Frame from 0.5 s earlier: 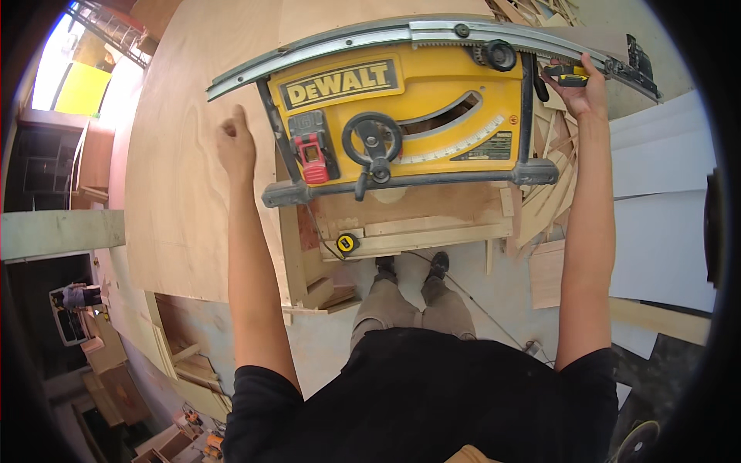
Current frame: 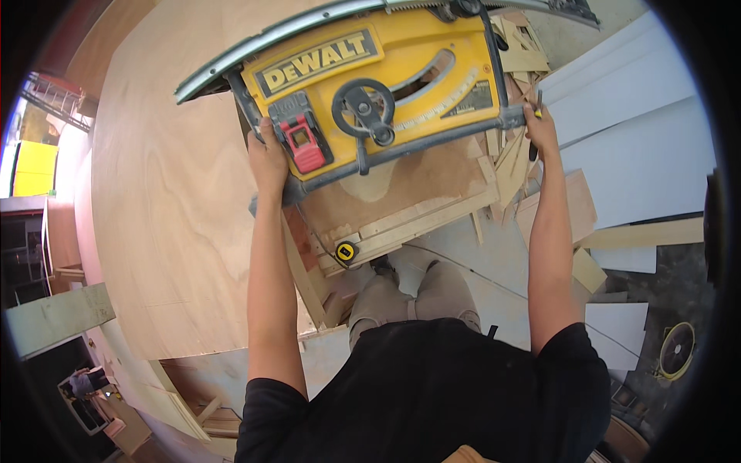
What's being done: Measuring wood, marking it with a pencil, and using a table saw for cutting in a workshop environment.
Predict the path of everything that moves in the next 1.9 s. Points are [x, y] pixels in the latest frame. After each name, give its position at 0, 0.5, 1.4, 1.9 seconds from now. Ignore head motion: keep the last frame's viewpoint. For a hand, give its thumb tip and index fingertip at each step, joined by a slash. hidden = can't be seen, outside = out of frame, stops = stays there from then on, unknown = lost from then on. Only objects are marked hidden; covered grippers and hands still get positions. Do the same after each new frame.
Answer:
yellow DeWalt table saw: [376, 93] [370, 81] [346, 114] [342, 120]
black and yellow hand tool: [536, 125] [524, 90] [522, 81] [521, 73]
left hand: [267, 117]/[272, 125] [248, 99]/[260, 112] [235, 91]/[236, 92] [256, 79]/[262, 89]
right hand: [527, 105]/[531, 100] [511, 73]/[513, 66] [508, 54]/[515, 41] [506, 50]/[504, 44]

